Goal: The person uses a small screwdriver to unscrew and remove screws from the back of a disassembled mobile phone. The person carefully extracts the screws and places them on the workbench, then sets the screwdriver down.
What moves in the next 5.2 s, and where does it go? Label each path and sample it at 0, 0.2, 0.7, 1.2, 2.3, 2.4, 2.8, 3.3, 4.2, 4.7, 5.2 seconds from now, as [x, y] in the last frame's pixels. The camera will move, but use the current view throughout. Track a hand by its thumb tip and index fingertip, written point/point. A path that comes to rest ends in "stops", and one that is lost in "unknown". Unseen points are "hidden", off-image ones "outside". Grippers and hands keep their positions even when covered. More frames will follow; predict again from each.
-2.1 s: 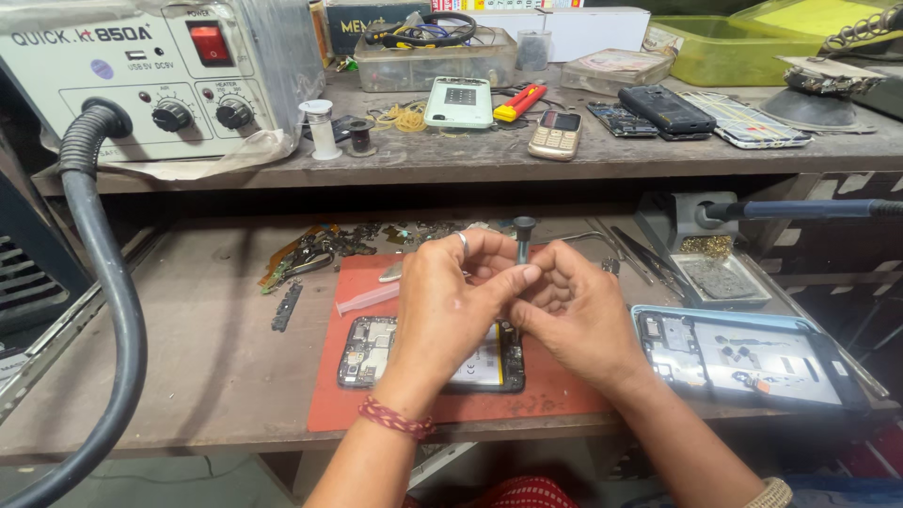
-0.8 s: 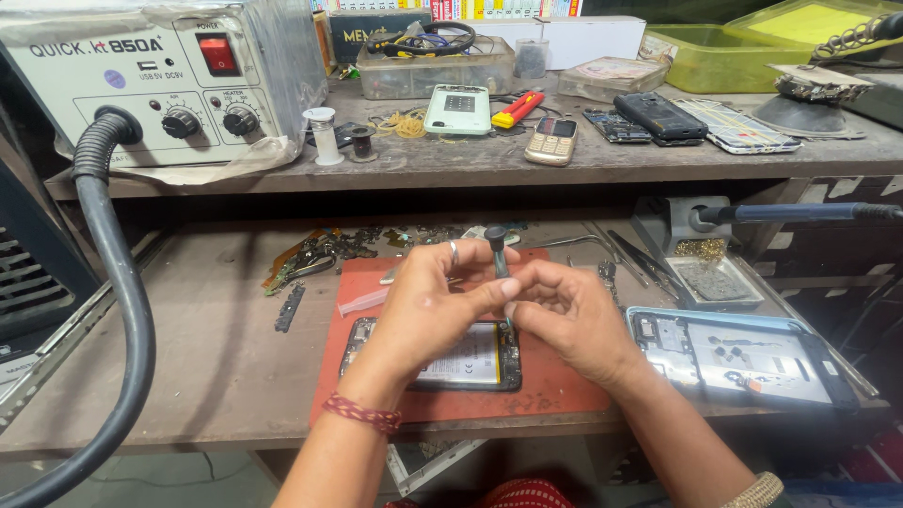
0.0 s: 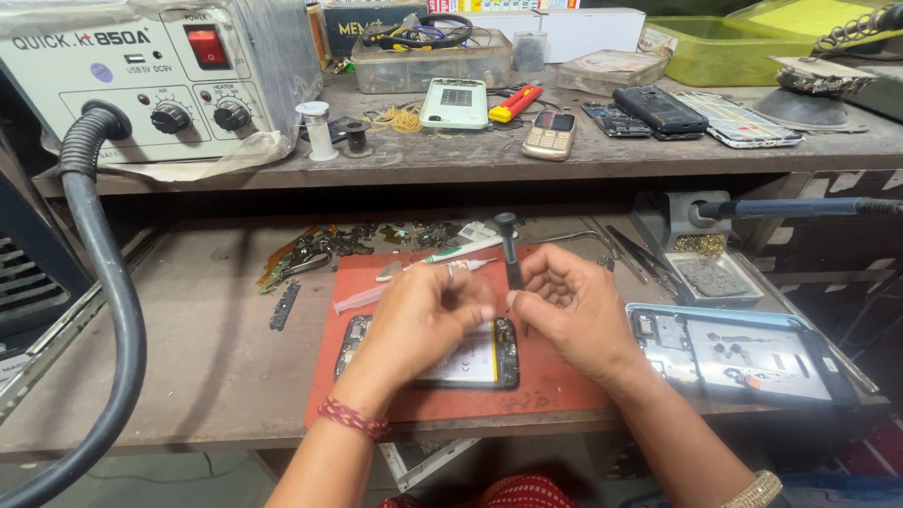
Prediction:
left hand: [494, 315]/[492, 302] [497, 342]/[494, 335] [500, 339]/[493, 340] [495, 337]/[495, 338] stops

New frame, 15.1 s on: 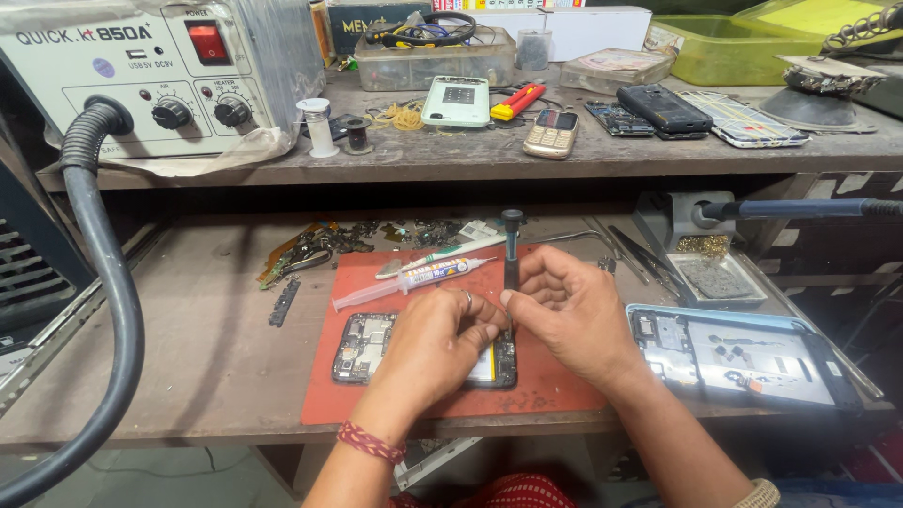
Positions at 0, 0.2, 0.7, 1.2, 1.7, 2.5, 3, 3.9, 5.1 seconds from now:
left hand: [494, 330]/[499, 320] [493, 330]/[498, 320] [497, 328]/[498, 321] [497, 333]/[498, 323] [497, 336]/[496, 329] [497, 342]/[493, 332] [497, 341]/[491, 332] [509, 330]/[490, 331] [501, 337]/[488, 341]

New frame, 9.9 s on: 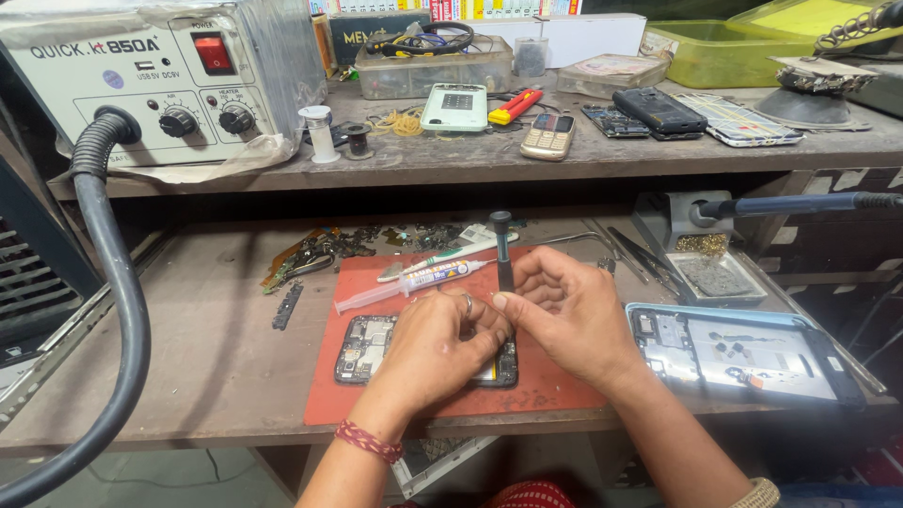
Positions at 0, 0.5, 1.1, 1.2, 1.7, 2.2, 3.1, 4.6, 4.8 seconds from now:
small black and teal screwdriver: [505, 275] [505, 276] [499, 277] [500, 276] [502, 280] [502, 282] [501, 273] [507, 276] [519, 263]
left hand: [512, 330]/[486, 338] [509, 333]/[488, 336] [475, 281]/[482, 264] [480, 260]/[489, 247] [510, 256]/[494, 250] [499, 269]/[500, 251] [514, 280]/[517, 263] [490, 288]/[495, 250] [489, 300]/[493, 282]
right hand: [497, 299]/[511, 291] [498, 302]/[512, 292] [494, 306]/[510, 289] [493, 304]/[509, 291] [495, 303]/[509, 291] [531, 292]/[521, 278] [506, 304]/[507, 280] [507, 298]/[510, 271] [514, 282]/[518, 255]

